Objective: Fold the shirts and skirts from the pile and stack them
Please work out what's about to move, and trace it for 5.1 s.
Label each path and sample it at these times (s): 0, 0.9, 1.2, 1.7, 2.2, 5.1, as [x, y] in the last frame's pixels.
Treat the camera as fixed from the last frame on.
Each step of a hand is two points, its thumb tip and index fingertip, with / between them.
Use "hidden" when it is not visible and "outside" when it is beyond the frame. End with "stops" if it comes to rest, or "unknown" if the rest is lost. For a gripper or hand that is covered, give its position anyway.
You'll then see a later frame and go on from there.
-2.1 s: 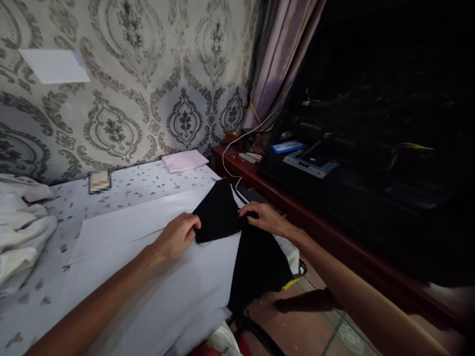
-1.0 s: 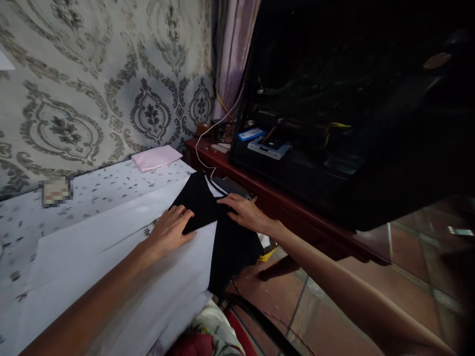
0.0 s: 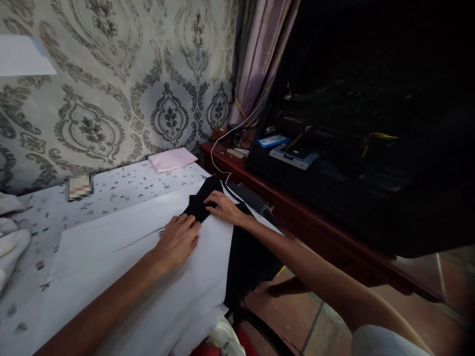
white T-shirt with black sleeves: [163, 277] [160, 279] [158, 279] [154, 256] [161, 257] [146, 241]
left hand: [195, 232]/[199, 234] [199, 226]/[200, 210] [201, 242]/[203, 219] [242, 211]/[242, 208] [247, 206]/[247, 202] unknown
right hand: [208, 208]/[204, 204] [227, 206]/[220, 202] [280, 263]/[277, 259] [290, 288]/[286, 292] [307, 298]/[305, 306] [243, 204]/[237, 198]

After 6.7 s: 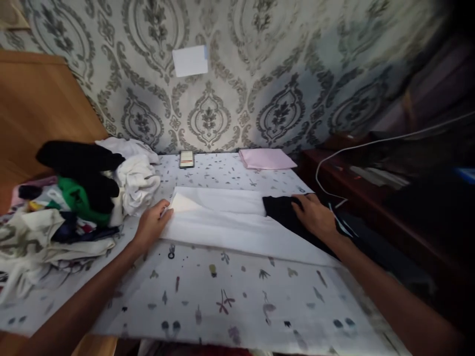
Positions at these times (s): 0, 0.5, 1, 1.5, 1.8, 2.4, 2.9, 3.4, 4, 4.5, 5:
white T-shirt with black sleeves: [241, 220] [242, 223] [243, 222] [243, 223] [247, 224] [236, 230] [243, 233] [239, 232] [242, 231] [241, 214] [242, 231]
left hand: [174, 211]/[173, 213] [165, 221]/[167, 216] [167, 213]/[167, 211] [168, 208]/[167, 210] [163, 228]/[162, 223] [276, 207]/[278, 207] [314, 221]/[318, 209] [314, 220]/[317, 209] [311, 217]/[315, 208] [360, 245]/[369, 245] [320, 204]/[325, 204]
right hand: [294, 202]/[293, 197] [295, 203]/[295, 199] [319, 219]/[315, 211] [332, 239]/[332, 228] [347, 254]/[343, 239] [357, 260]/[341, 246] [343, 260]/[332, 259] [397, 276]/[386, 264] [396, 272]/[391, 269] [389, 272]/[379, 262] [389, 269]/[380, 263]

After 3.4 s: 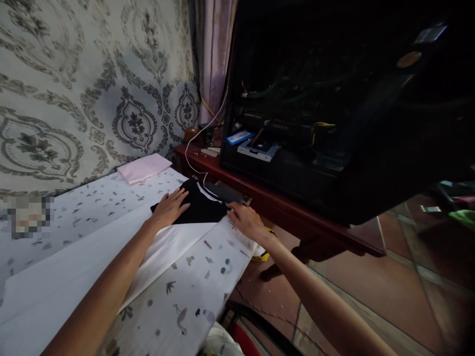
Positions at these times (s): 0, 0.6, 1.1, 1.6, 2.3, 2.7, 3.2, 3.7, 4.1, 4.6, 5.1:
white T-shirt with black sleeves: [137, 262] [141, 257] [129, 243] [139, 259] [139, 257] [137, 255] [139, 257] [142, 254] [140, 255] [141, 253] [139, 249]
left hand: [189, 204]/[189, 193] [187, 203]/[188, 194] [214, 204]/[217, 200] [187, 190]/[190, 188] [172, 192]/[171, 193] [163, 200]/[161, 201] [170, 186]/[171, 185] [176, 188]/[179, 186] [175, 197]/[178, 192] [148, 222]/[148, 206] outside/[3, 280]
right hand: [230, 211]/[227, 206] [230, 209]/[230, 207] [228, 211]/[224, 207] [228, 208]/[226, 207] [228, 208]/[227, 208] [228, 207]/[227, 208] [192, 207]/[187, 204] [184, 205]/[182, 198] [188, 196]/[183, 191] [181, 208]/[178, 198] [161, 219]/[158, 213]

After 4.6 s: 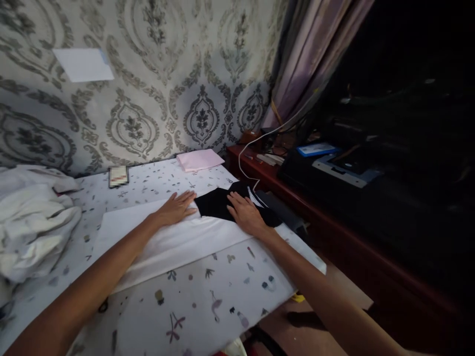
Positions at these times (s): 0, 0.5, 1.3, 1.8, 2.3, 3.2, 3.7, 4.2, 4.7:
white T-shirt with black sleeves: [186, 232] [187, 229] [180, 229] [152, 239] [168, 239] [171, 245] [171, 245] [148, 251] [150, 248]
left hand: [198, 209]/[199, 195] [97, 217]/[103, 213] [111, 217]/[109, 210] unknown
right hand: [230, 206]/[228, 196] [211, 210]/[209, 204] [99, 289]/[93, 287] [47, 316]/[51, 306] [55, 321]/[57, 310] [266, 228]/[273, 218] [263, 227]/[264, 225] [198, 249]/[187, 236] [189, 257]/[178, 258]

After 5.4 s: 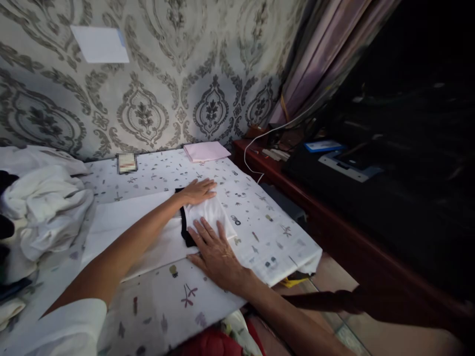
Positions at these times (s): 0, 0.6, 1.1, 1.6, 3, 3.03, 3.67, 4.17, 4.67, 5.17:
white T-shirt with black sleeves: [163, 232] [158, 227] [160, 223] [165, 227] [173, 227] [172, 227] [167, 232] [165, 231] [135, 233] [144, 230]
left hand: [215, 194]/[218, 186] [213, 239]/[211, 238] [213, 239]/[212, 241] [204, 182]/[202, 183] [211, 180]/[208, 176] [210, 180]/[208, 175] [206, 202]/[203, 191] [187, 189]/[184, 192] unknown
right hand: [190, 255]/[187, 231] [227, 258]/[222, 239] [235, 250]/[235, 242] [204, 232]/[201, 222] [192, 241]/[187, 227] [192, 241]/[186, 227] [227, 228]/[231, 225] [223, 221]/[231, 225] [165, 235]/[161, 230] [150, 253]/[139, 247]

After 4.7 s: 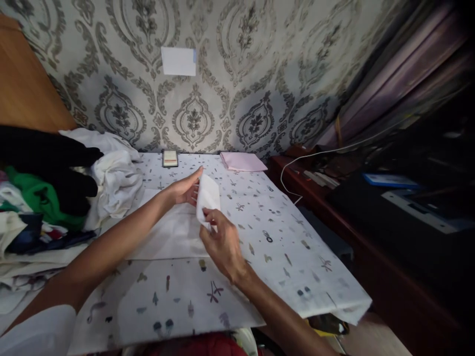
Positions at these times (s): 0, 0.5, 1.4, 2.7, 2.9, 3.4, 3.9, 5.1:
white T-shirt with black sleeves: [182, 220] [182, 220] [182, 223] [205, 218] [193, 216] [190, 220] [190, 216] [191, 227]
right hand: [206, 228]/[204, 223] [187, 241]/[179, 233] [179, 260]/[182, 233] [230, 228]/[231, 219] [195, 248]/[185, 245] [180, 249]/[174, 236] [187, 253]/[176, 241] [207, 219]/[206, 205]

